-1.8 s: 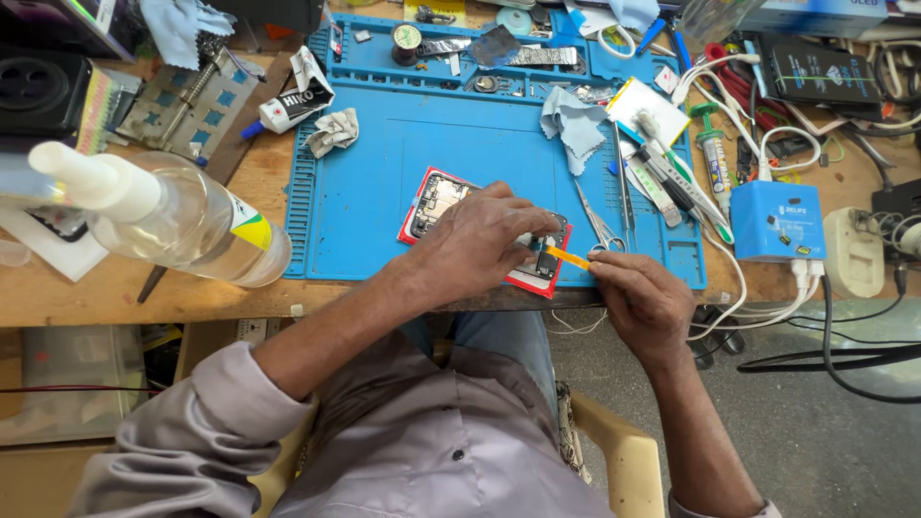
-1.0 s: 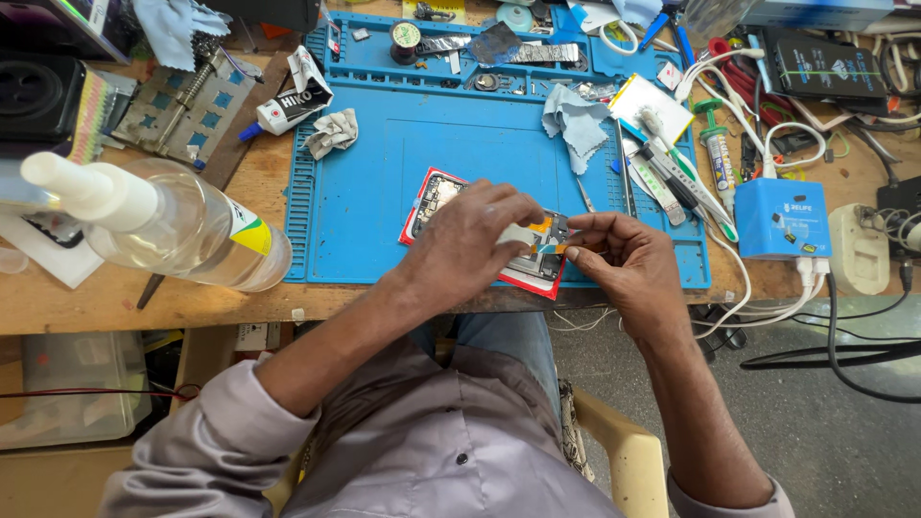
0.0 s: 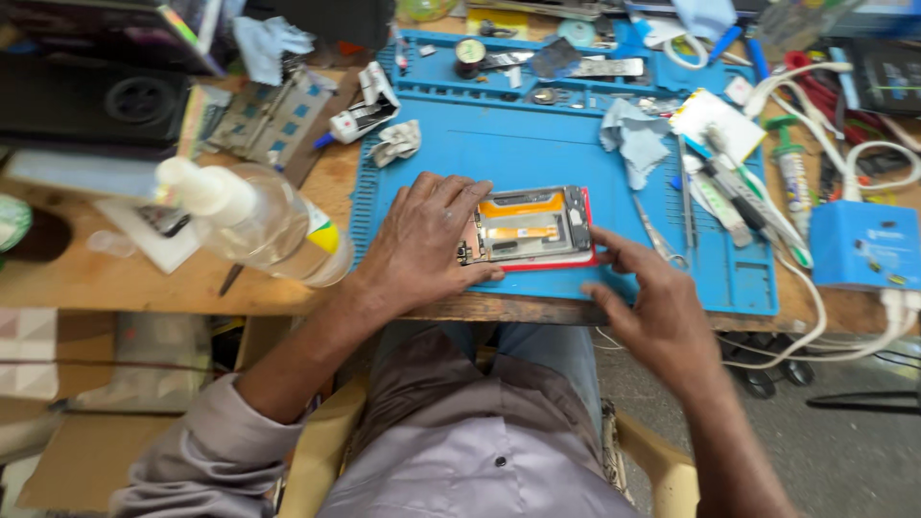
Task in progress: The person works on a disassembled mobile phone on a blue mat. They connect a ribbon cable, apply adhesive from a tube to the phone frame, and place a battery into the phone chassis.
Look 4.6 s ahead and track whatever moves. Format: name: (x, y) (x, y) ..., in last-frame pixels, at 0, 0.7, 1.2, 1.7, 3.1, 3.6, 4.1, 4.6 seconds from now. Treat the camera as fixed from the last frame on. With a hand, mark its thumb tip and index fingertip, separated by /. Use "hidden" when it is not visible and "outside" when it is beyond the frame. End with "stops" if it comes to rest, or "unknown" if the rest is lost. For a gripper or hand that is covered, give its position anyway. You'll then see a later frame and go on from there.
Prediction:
opened phone chassis: (511, 230) (495, 220) (499, 224) (493, 231) (476, 208) (463, 195) (462, 184) (464, 188)
red-bordered white card: (511, 237) (498, 226) (501, 230) (494, 237) (471, 214) (457, 202) (462, 193) (464, 198)
orange ribbon cable: (518, 232) (518, 232) (522, 215) (552, 179) hidden hidden hidden hidden
metal tweezers: (686, 194) (686, 194) (686, 194) (744, 192) hidden (728, 173) (743, 193) (741, 190)
green and white toothbrush: (763, 201) (763, 201) (763, 201) (763, 201) (763, 201) (763, 201) (763, 201) (748, 166)
left hand: (498, 279)/(486, 184) (472, 284)/(452, 194) (489, 228)/(500, 215) (547, 177)/(546, 167) (511, 225)/(541, 147) (498, 209)/(526, 122) (501, 187)/(501, 96) (498, 196)/(504, 103)
right hand: (585, 286)/(595, 226) (567, 237)/(568, 184) (705, 226)/(707, 205) (759, 225)/(761, 204) (655, 253)/(657, 214) (744, 205)/(747, 187) (755, 219)/(756, 197) (735, 208)/(740, 187)

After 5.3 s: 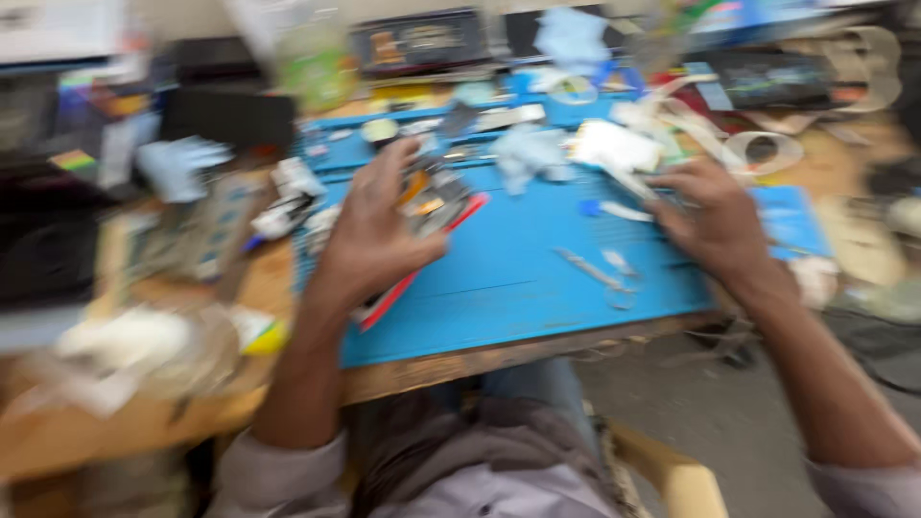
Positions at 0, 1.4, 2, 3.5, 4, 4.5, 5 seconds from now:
opened phone chassis: (410, 237) (456, 284) stops
red-bordered white card: (413, 248) (459, 293) stops
light blue cleaning cloth: (531, 154) (548, 123) (571, 97) hidden hidden hidden hidden
white battery with yellow edges: (614, 147) hidden (609, 149) (568, 109) stops
white charging cable: hidden hidden hidden (642, 210) (651, 229) (658, 215) (665, 260)
left hand: (444, 235)/(418, 132) (447, 261)/(429, 180) (465, 185)/(460, 141) (472, 184)/(464, 148) (476, 190)/(472, 157) (471, 204)/(462, 164) (442, 209)/(434, 176)
right hand: (651, 209)/(651, 183) (563, 118)/(556, 110) (613, 170)/(619, 118) (648, 255)/(645, 230) (666, 233)/(665, 211) (686, 136)/(684, 113) outside

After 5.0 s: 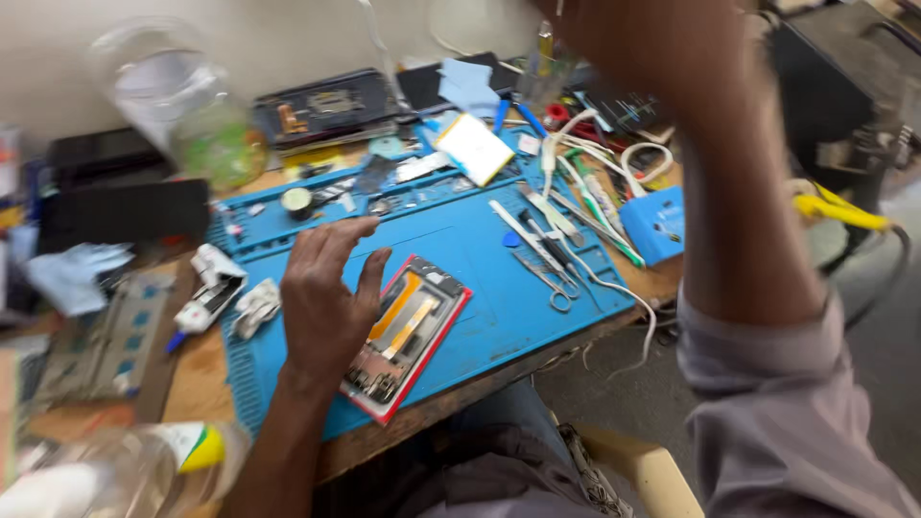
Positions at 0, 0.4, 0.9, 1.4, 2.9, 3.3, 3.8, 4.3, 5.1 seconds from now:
orange ribbon cable: (410, 327) (410, 327) (410, 327) (429, 324) (428, 276) stops
left hand: (382, 267)/(369, 239) (418, 261)/(406, 230) (363, 289)/(379, 267) (420, 345)/(422, 341) (439, 301)/(440, 276) stops
right hand: (547, 22)/(550, 22) (573, 280)/(571, 266) (567, 281)/(561, 271) (575, 249)/(576, 248) (465, 279)/(461, 265) (462, 280)/(458, 268) (461, 281)/(456, 270) stops

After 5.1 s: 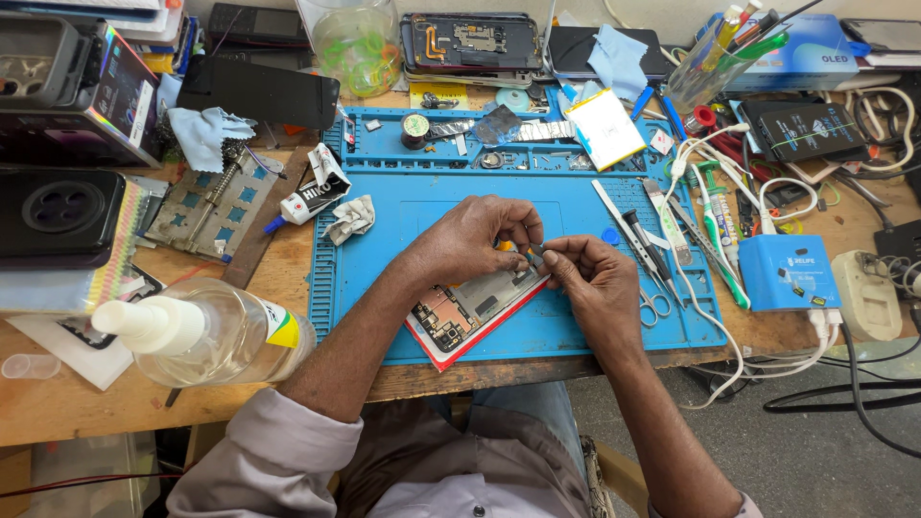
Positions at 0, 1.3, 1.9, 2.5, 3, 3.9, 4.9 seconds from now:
orange ribbon cable: (508, 246) (512, 247) (510, 248) (513, 247) (529, 250) (538, 235) (538, 250)
left hand: (526, 271)/(535, 244) (527, 268)/(534, 245) (527, 269)/(535, 242) (530, 267)/(535, 240) (523, 243)/(536, 240) stops
right hand: (546, 256)/(545, 249) (543, 259)/(546, 248) (543, 261)/(545, 250) (543, 262)/(547, 250) (539, 270)/(540, 257) (530, 276)/(527, 262) (613, 265)/(619, 234)

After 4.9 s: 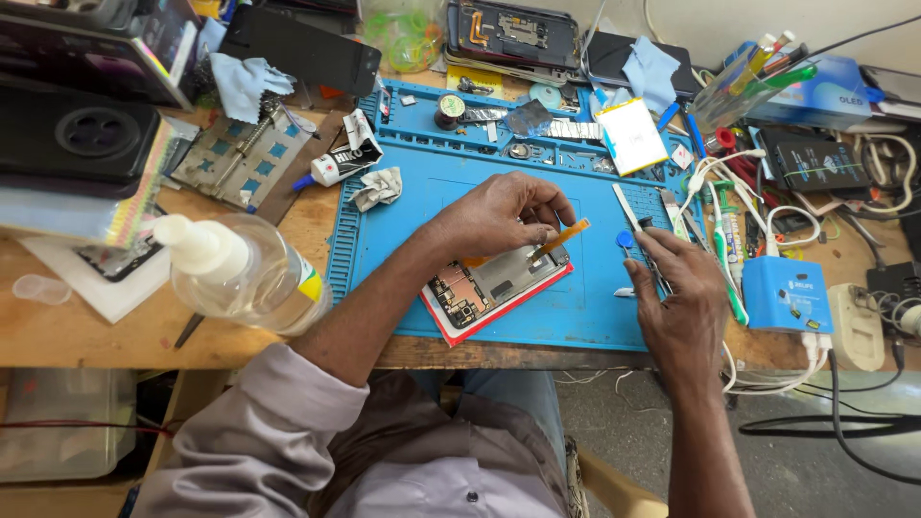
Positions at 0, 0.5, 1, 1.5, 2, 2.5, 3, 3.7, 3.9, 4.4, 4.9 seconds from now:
opened phone chassis: (494, 276) (510, 277) (515, 275) (518, 275) (512, 270) (500, 270) (496, 270) (492, 272) (490, 272) (489, 273) (504, 295)
orange ribbon cable: (561, 237) (557, 244) (583, 226) (575, 225) (541, 263) (513, 277) (511, 266) hidden hidden hidden (509, 303)
left hand: (552, 234)/(574, 222) (494, 332)/(480, 259) (546, 327)/(547, 267) (542, 317)/(542, 241) (470, 321)/(477, 249) (472, 320)/(462, 256) (465, 317)/(453, 259) (462, 316)/(448, 253) (461, 316)/(446, 254) (456, 315)/(451, 263) (442, 289)/(461, 247)
right hand: (632, 261)/(641, 231) (556, 272)/(560, 237) (567, 252)/(572, 252) (566, 251)/(569, 242) (536, 277)/(527, 257) (508, 290)/(485, 270) (515, 276)/(492, 258) (503, 293)/(476, 281) (508, 296)/(475, 283) (496, 305)/(475, 295) (532, 273)/(516, 259)

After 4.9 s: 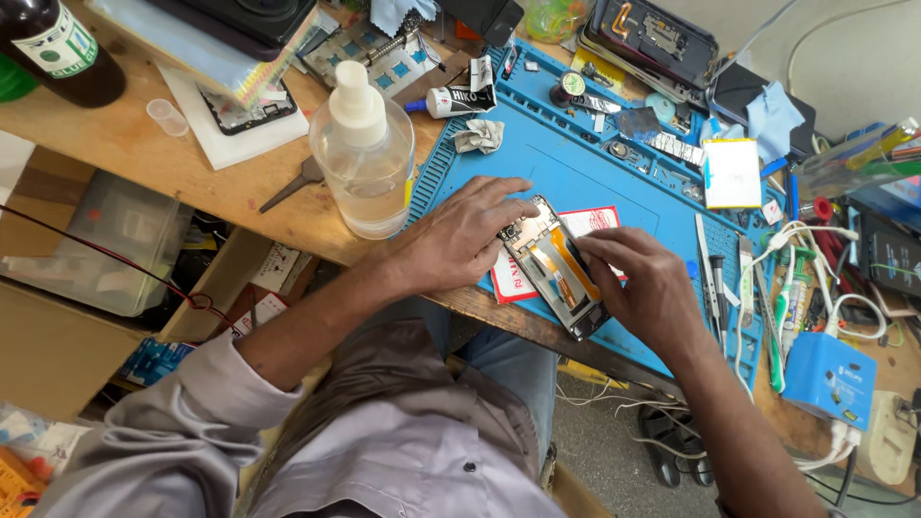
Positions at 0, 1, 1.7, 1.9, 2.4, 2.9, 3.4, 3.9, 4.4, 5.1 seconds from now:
opened phone chassis: (555, 268) (554, 263) (560, 263) (562, 262) (561, 256) (563, 270) (564, 271) (560, 277) (566, 284) (579, 267)
left hand: (502, 242)/(534, 209) (492, 262)/(524, 232) (506, 285)/(532, 237) (506, 281)/(539, 235) (503, 268)/(531, 218) (506, 276)/(534, 234) (503, 273)/(539, 225) (512, 280)/(542, 245) (505, 281)/(539, 246) (504, 305)/(547, 206)
right hand: (587, 258)/(578, 239) (539, 249)/(535, 237) (572, 332)/(567, 287) (553, 339)/(559, 277) (538, 304)/(540, 243) (587, 299)/(560, 243) (540, 315)/(542, 254) (540, 313)/(541, 259) (556, 356)/(592, 299) (601, 316)/(609, 222)

